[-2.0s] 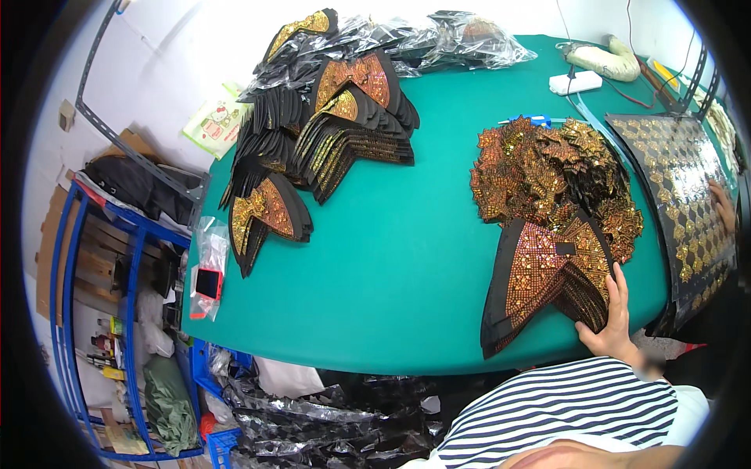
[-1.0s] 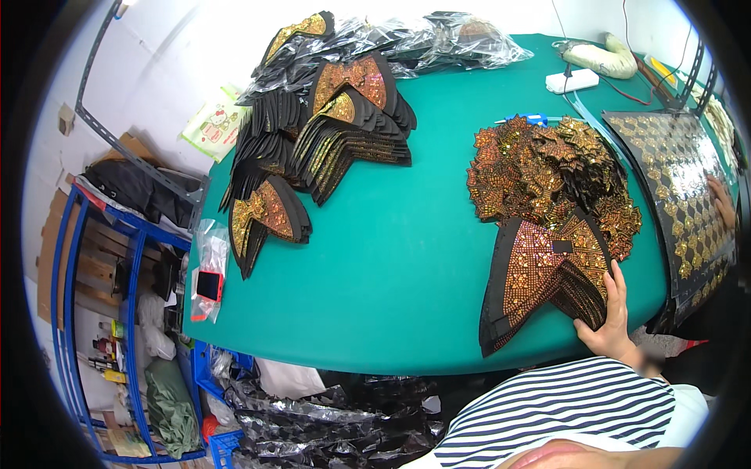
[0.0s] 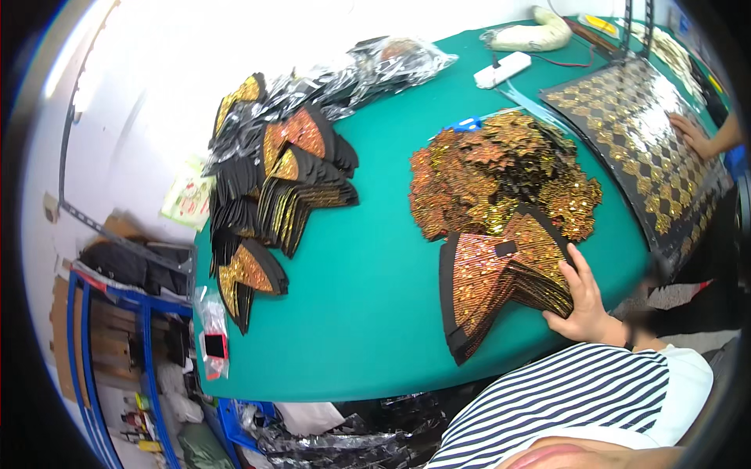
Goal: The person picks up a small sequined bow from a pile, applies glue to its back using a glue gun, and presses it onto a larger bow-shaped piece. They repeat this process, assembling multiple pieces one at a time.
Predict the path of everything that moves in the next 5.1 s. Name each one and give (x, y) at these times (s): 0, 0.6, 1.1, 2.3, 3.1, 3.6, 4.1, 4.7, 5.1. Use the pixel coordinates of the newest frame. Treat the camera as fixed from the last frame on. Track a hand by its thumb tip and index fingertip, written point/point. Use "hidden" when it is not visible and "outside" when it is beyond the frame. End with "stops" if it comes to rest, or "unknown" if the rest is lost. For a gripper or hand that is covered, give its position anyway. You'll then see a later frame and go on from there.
blue hot glue gun: (466, 125) (466, 125) (466, 125) (458, 131) (456, 107) (467, 18) (496, 19) outside outside
left hand: (431, 419)/(434, 418) (440, 429)/(442, 427) outside (454, 131)/(462, 125) (452, 115)/(453, 105) (468, 31)/(458, 11) (518, 32)/(489, 13) outside outside
right hand: (553, 312)/(564, 262) (573, 305)/(569, 254) (615, 273)/(607, 245) (587, 202)/(581, 200) (586, 201)/(579, 202) (584, 197)/(577, 201) (596, 199)/(589, 203) (592, 168)/(588, 157) (544, 117)/(557, 107)

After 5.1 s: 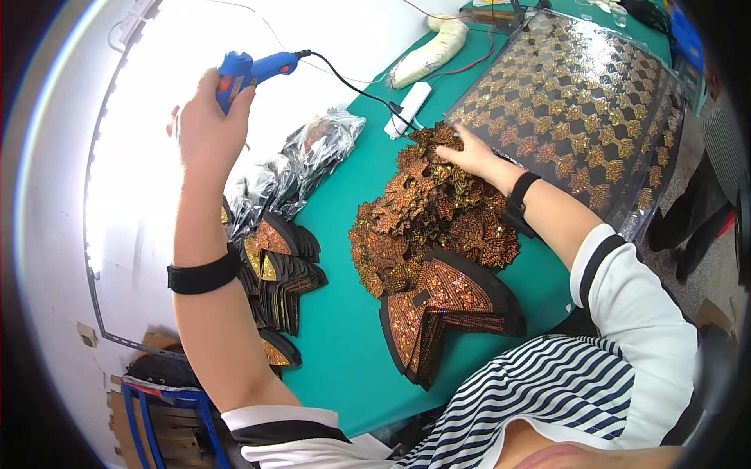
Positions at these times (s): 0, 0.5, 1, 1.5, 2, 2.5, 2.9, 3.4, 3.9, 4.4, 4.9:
blue hot glue gun: (244, 73) (247, 20) (241, 122) (518, 287) (529, 223) (537, 252) (509, 260) (519, 245) (519, 228) (506, 230) (515, 232)
large sequined bow piece: (420, 299) (420, 299) (420, 299) (420, 299) (420, 299) (420, 299) (422, 296) (430, 287) (421, 294) (435, 297) (442, 304)
stack of large sequined bow pieces: (434, 318) (434, 318) (434, 318) (434, 318) (434, 318) (434, 318) (439, 314) (446, 305) (437, 308) (447, 306) (453, 311)
left hand: (254, 87)/(226, 83) (260, 32)/(233, 35) (240, 140)/(219, 115) (466, 280)/(483, 249) (447, 305)/(455, 250) (439, 386)/(383, 346) (446, 371)/(398, 338) (455, 360)/(406, 331) (428, 351)/(391, 311) (462, 314)/(429, 266) (463, 315)/(437, 275)
right hand: (439, 153)/(456, 128) (423, 179)/(427, 157) (455, 208)/(453, 198) (486, 296)/(475, 246) (521, 268)/(519, 240) (544, 280)/(528, 256) (523, 284)/(509, 262) (531, 270)/(516, 252) (530, 267)/(518, 235) (523, 259)/(509, 234) (530, 261)/(517, 232)

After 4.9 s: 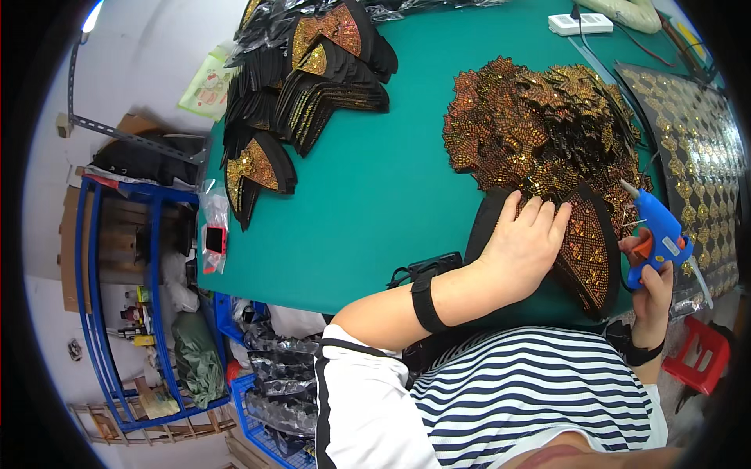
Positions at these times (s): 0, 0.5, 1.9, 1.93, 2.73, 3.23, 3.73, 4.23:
blue hot glue gun: (658, 234) (663, 232) (636, 243) (637, 244) (636, 253) (640, 252) (621, 244) (615, 235)
small sequined bow: hidden hidden (493, 125) (492, 121) (519, 186) (511, 220) (499, 238) (494, 235)
left hand: (548, 259)/(566, 202) (513, 179)/(509, 150) (486, 117)/(476, 110) (482, 114)/(473, 109) (497, 177)/(500, 140) (516, 223)/(526, 198) (490, 268)/(482, 224) (474, 244)/(459, 188)
right hand: (648, 270)/(643, 229) (683, 243)/(653, 223) (659, 256)/(631, 230) (660, 257)/(633, 230) (660, 263)/(632, 241) (663, 264)/(635, 242) (643, 256)/(617, 246) (632, 247)/(611, 247)

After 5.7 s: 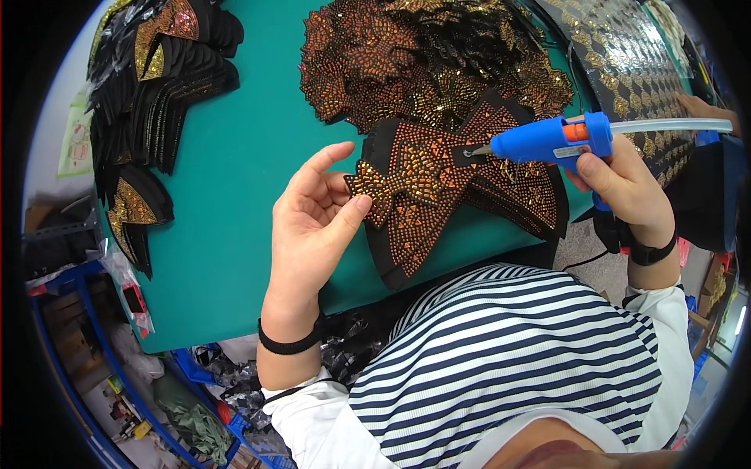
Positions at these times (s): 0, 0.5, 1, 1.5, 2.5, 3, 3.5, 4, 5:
blue hot glue gun: (559, 142) (597, 128) (567, 139) (567, 157) (565, 144) (566, 146) (570, 152) (570, 155) (585, 138)
small sequined bow: (394, 184) (392, 185) (384, 171) (395, 167) (461, 161) (462, 162) (461, 157) (459, 155) (466, 158)
left hand: (370, 200)/(352, 146) (369, 197)/(352, 150) (352, 181)/(343, 143) (366, 174)/(361, 139) (438, 170)/(451, 133) (433, 168)/(447, 134) (457, 205)/(469, 160) (467, 212)/(468, 158) (394, 170)/(364, 127)
right hand: (581, 160)/(568, 162) (642, 116)/(594, 113) (590, 136)/(554, 136) (578, 194)/(569, 139) (604, 140)/(553, 135) (607, 145)/(553, 136) (611, 147)/(554, 137) (614, 152)/(554, 144) (622, 142)/(564, 136)

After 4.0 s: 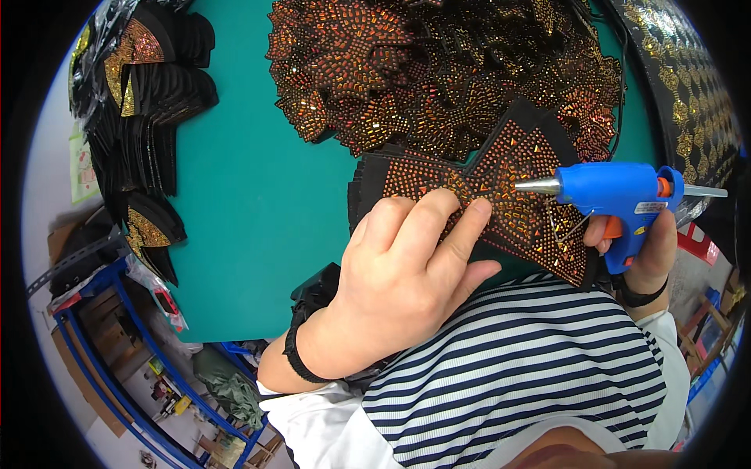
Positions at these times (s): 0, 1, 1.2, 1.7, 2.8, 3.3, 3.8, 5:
blue hot glue gun: (620, 197) (642, 176) (641, 182) (644, 204) (615, 186) (645, 185) (639, 177) (635, 172)
small sequined bow: (475, 193) (484, 198) (484, 198) (482, 198) (476, 191) (488, 202) (479, 219) (205, 180)
large sequined bow piece: (473, 196) (473, 196) (473, 196) (473, 196) (473, 196) (473, 196) (480, 222) (207, 179)
left hand: (480, 265)/(485, 204) (390, 220)/(347, 166) (401, 230)/(351, 173) (433, 233)/(417, 169) (473, 256)/(491, 208) (412, 205)/(374, 144) (376, 211)/(359, 175) (199, 188)/(184, 182)
right hand: (674, 214)/(602, 171) (686, 195)/(615, 167) (686, 198)/(622, 168) (702, 230)/(622, 184) (685, 186)/(584, 152) (696, 198)/(611, 161) (683, 190)/(617, 167) (680, 184)/(619, 163)

